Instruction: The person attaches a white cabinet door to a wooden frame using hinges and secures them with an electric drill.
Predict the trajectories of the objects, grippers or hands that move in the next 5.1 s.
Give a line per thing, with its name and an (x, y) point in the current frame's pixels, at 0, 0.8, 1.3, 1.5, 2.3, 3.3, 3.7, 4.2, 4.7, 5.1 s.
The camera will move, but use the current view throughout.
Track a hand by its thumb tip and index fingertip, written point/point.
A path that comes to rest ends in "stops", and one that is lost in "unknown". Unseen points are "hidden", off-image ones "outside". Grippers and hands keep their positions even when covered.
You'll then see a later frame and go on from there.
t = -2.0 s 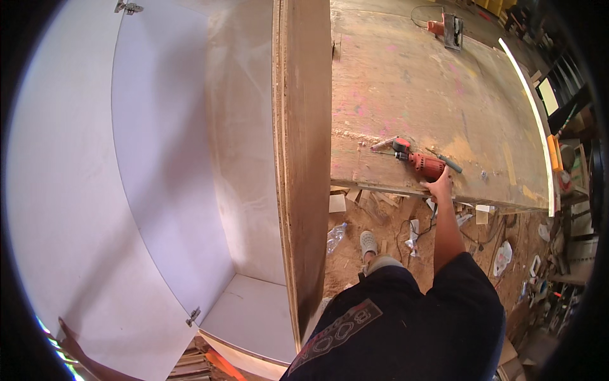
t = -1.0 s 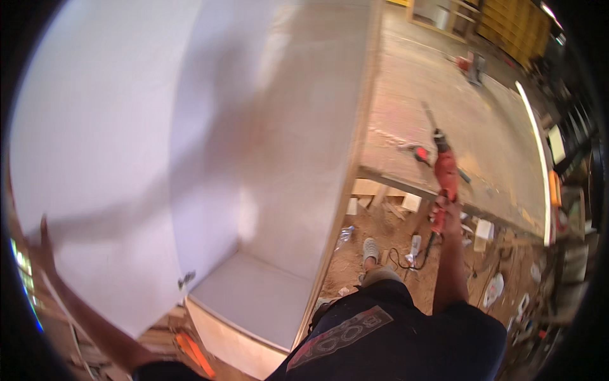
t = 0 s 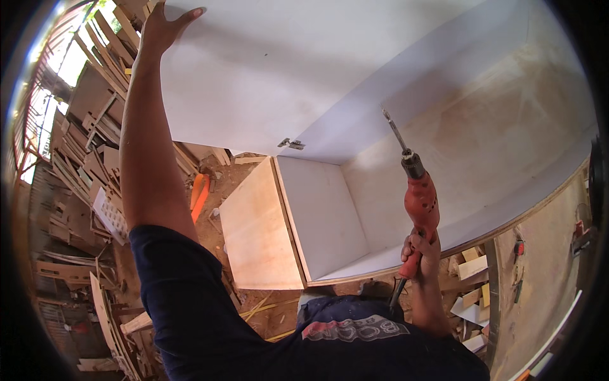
red corded electric drill: (422, 202) (354, 220) (350, 220) (348, 218) (335, 211) (324, 203) (325, 201) (325, 201) (314, 199) (259, 160)
white cabinet door: (281, 43) (219, 95) (213, 96) (220, 92) (221, 97) (217, 113) (209, 119) (224, 110) (218, 102) (192, 96)
small metal screw: hidden hidden hidden hidden hidden hidden (306, 147) (310, 145) (283, 136) (198, 115)
left hand: (204, 9)/outside (164, 87)/(158, 80) (156, 111)/(151, 110) (143, 116)/(151, 108) (160, 125)/(169, 112) (162, 123)/(164, 113) (162, 123)/(167, 111) (163, 122)/(164, 110) (165, 124)/(169, 115) (176, 128)/(167, 133)
right hand: (417, 234)/(418, 231) (351, 244)/(347, 243) (347, 240)/(345, 237) (344, 237)/(344, 235) (338, 225)/(333, 225) (323, 213)/(323, 213) (323, 213)/(326, 213) (322, 213)/(324, 212) (311, 215)/(310, 213) (256, 180)/(269, 171)

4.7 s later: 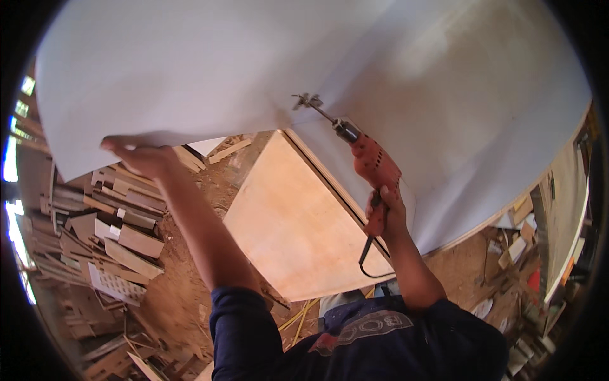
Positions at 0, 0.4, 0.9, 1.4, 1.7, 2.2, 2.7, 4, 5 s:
red corded electric drill: (375, 165) (300, 137) (279, 142) (289, 143) (281, 157) (336, 159) (376, 166) (372, 164) (372, 162)
white cabinet door: (195, 52) (142, 35) (147, 32) (147, 32) (147, 32) (162, 65) (215, 41) (231, 40) (232, 43)
small metal screw: (296, 95) (153, 108) (132, 139) (147, 141) (153, 145) (240, 91) (324, 101) stops
left hand: (104, 150)/(107, 136) (124, 148)/(114, 165) (120, 155)/(136, 135) (134, 143)/(149, 136) (140, 149)/(150, 140) (134, 144)/(132, 155) (110, 149)/(112, 136) (130, 143)/(126, 129) (124, 144)/(127, 132)
right hand: (383, 187)/(374, 185) (320, 171)/(318, 148) (294, 170)/(300, 143) (301, 171)/(305, 147) (298, 182)/(290, 170) (347, 189)/(337, 185) (377, 183)/(373, 179) (374, 180)/(370, 177) (372, 179)/(369, 176)

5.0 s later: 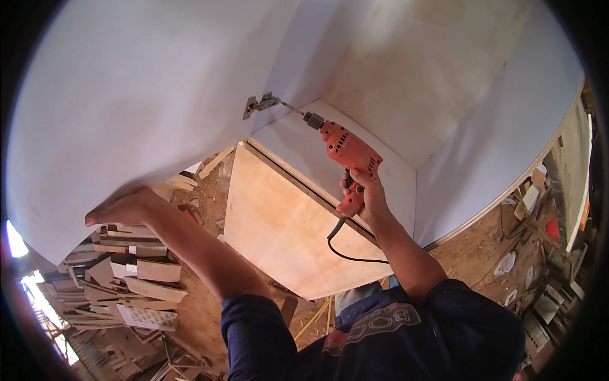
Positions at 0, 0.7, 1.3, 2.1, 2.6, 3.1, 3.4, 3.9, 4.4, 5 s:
red corded electric drill: (350, 150) (350, 150) (347, 153) (391, 151) (390, 146) (390, 142) (394, 133) (400, 99) (377, 97) (189, 196)
white cabinet door: (133, 86) (130, 85) (139, 81) (148, 87) (156, 95) (154, 91) (148, 87) (117, 50) hidden hidden
small metal screw: (278, 100) (275, 97) hidden hidden hidden hidden (355, 100) (308, 29) (198, 11) (70, 196)
left hand: (87, 220)/(92, 198) (87, 227)/(89, 203) (89, 218)/(93, 198) (90, 216)/(98, 203) (89, 224)/(96, 213) (91, 222)/(96, 211) (91, 219)/(96, 206) (85, 242)/(86, 214) (58, 281)/(55, 271) (49, 275)/(39, 274)
right hand: (353, 170)/(351, 166) (351, 171)/(351, 164) (347, 176)/(352, 164) (395, 152)/(395, 149) (395, 152)/(394, 151) (392, 147)/(390, 148) (396, 140)/(393, 140) (415, 129)/(400, 131) (411, 153)/(382, 158) (243, 234)/(237, 234)

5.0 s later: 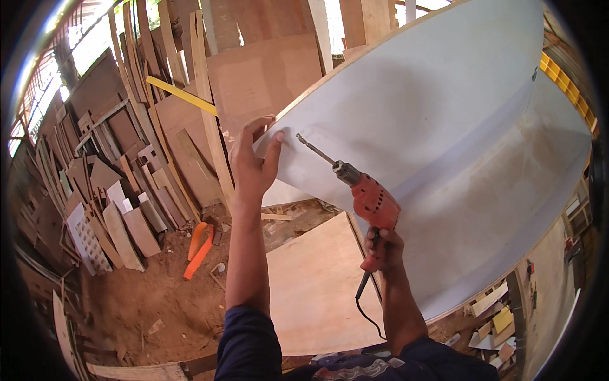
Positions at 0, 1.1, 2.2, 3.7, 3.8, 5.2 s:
red corded electric drill: (375, 203) (367, 201) (367, 202) (398, 254) stops
white cabinet door: (404, 100) (404, 109) (408, 111) (345, 127) (345, 127) (351, 127)
small metal screw: (299, 136) (282, 138) (284, 133) (383, 206) stops
left hand: (278, 133)/(269, 121) (277, 132)/(280, 137) (278, 129)/(279, 136) (273, 127)/(244, 111) stops
right hand: (385, 229)/(374, 231) (375, 228)/(366, 218) (373, 230)/(364, 219) (396, 265)/(394, 264) stops

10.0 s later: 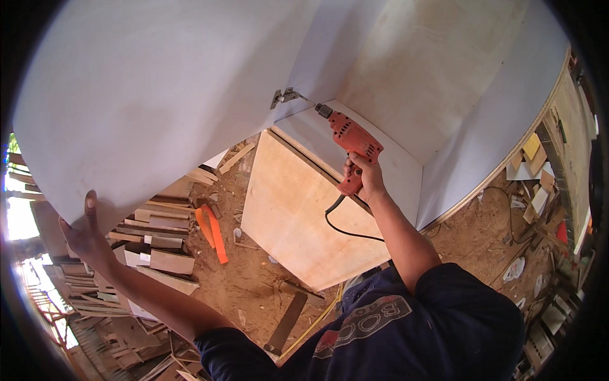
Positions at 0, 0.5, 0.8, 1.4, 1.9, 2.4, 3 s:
red corded electric drill: (355, 137) (354, 136) (353, 136) (355, 136) (355, 136) (363, 136) (448, 184)
left hand: (90, 193)/(71, 199) (89, 196)/(72, 199) (89, 198)/(71, 201) (89, 199)/(71, 203) (90, 198)/(72, 204) (93, 190)/(76, 192) (91, 198)/(88, 198)
right hand: (352, 154)/(353, 153) (352, 154)/(353, 152) (352, 153)/(353, 151) (351, 153)/(353, 149) (351, 152)/(353, 147) (364, 153)/(364, 147) (448, 211)/(449, 195)

